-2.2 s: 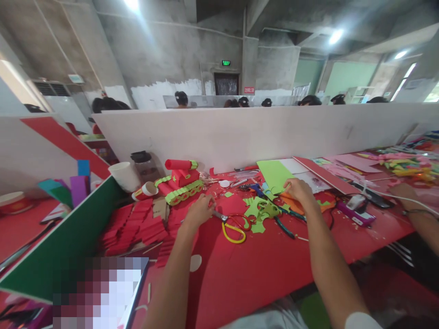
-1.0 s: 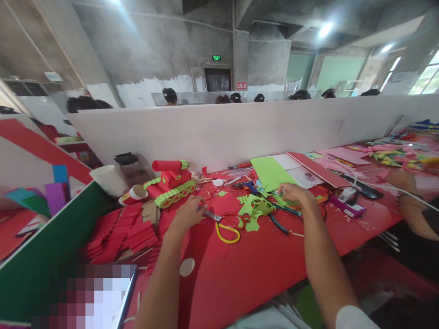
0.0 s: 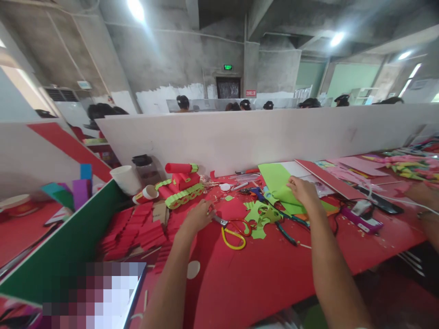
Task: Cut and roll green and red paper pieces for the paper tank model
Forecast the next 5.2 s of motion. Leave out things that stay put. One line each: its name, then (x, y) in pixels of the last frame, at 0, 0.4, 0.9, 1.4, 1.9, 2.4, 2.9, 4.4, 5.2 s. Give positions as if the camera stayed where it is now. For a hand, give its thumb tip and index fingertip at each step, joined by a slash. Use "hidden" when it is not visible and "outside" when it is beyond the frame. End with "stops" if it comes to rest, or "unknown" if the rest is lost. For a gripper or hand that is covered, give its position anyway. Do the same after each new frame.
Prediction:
light green paper sheet: (279, 180) (278, 179) (278, 179) (277, 182) (264, 173) (236, 183) (240, 199) (222, 167) (252, 149)
left hand: (213, 211)/(213, 210) (214, 212)/(214, 211) (216, 212)/(217, 212) (217, 212)/(219, 212) (214, 195)/(219, 190) (210, 198)/(212, 187) (210, 195)/(211, 190) (205, 189)/(206, 191) unknown
right hand: (288, 184)/(290, 185) (281, 198)/(280, 192) (288, 218)/(287, 215) (280, 186)/(280, 184) (245, 145)/(246, 146) (244, 142)/(246, 142) (255, 161)/(258, 162) (236, 171)/(240, 171) (266, 158)/(265, 158)

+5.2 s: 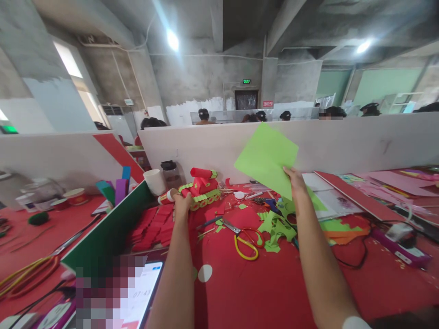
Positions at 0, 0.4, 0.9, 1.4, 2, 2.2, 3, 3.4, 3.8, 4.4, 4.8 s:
light green paper sheet: (268, 159) (266, 161) (272, 160) (270, 160) (269, 159) (269, 159) (260, 162) (245, 170) (237, 167) (233, 167) (218, 171)
right hand: (282, 168)/(281, 168) (282, 168)/(281, 168) (286, 168)/(285, 167) (284, 168)/(283, 168) (283, 167)/(282, 167) (282, 168)/(282, 169) (275, 168)/(276, 168) (261, 170)/(262, 169) (254, 175)/(254, 172) (243, 180)/(245, 180) (234, 184)/(233, 182)

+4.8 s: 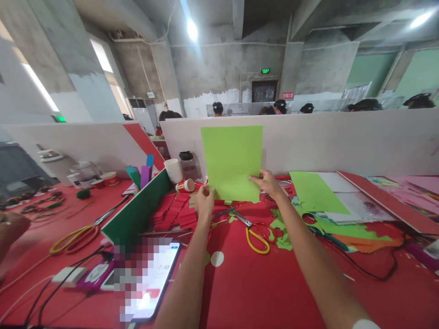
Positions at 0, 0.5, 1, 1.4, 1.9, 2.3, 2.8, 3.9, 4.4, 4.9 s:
light green paper sheet: (233, 164) (219, 173) (220, 187) (219, 181) (220, 168) (221, 170) (220, 168) (220, 180) (223, 183) (239, 182)
left hand: (214, 188)/(211, 187) (198, 191)/(195, 185) (201, 177)/(199, 173) (209, 168)/(206, 168) (205, 164)/(203, 161) (205, 167)/(203, 167) (205, 166)/(202, 165) (208, 176)/(206, 173) (215, 181)/(213, 181) (227, 181)/(226, 180)
right hand: (248, 178)/(248, 175) (239, 185)/(238, 185) (238, 186)/(238, 188) (238, 187)/(237, 187) (239, 190)/(236, 187) (238, 191)/(237, 190) (238, 191)/(238, 190) (228, 205)/(227, 195) (230, 202)/(230, 195) (254, 195)/(253, 194)

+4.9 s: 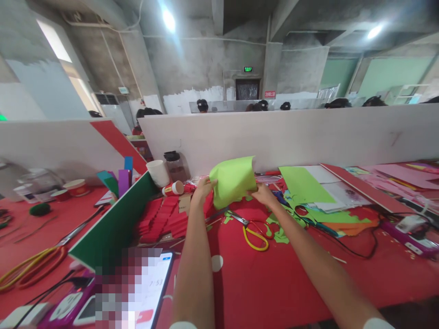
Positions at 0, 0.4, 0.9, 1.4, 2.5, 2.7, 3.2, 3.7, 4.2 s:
light green paper sheet: (233, 181) (234, 176) (233, 171) stops
left hand: (220, 181)/(218, 179) (222, 174)/(220, 167) (223, 176)/(219, 164) (223, 172)/(220, 167) stops
right hand: (248, 193)/(247, 192) (251, 196)/(253, 197) (252, 194)/(252, 193) (254, 191)/(254, 190) (252, 192)/(253, 192) (246, 213)/(247, 209) (244, 222)/(245, 218) (210, 221)/(209, 217) (228, 217)/(227, 214)

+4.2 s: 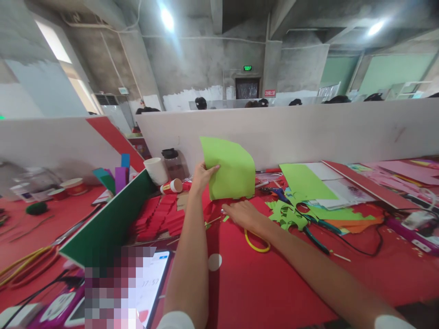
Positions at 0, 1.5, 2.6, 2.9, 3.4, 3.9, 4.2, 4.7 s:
dark blue pen: hidden (260, 194) (254, 200) (254, 200) (253, 200) (253, 201) (253, 201) (258, 197)
right hand: (227, 214)/(226, 211) (253, 194)/(248, 199) (249, 202)/(247, 198) (249, 202)/(246, 198) (249, 202)/(246, 199) (249, 203)/(246, 199) (249, 202)/(246, 199) (253, 196)/(250, 192)

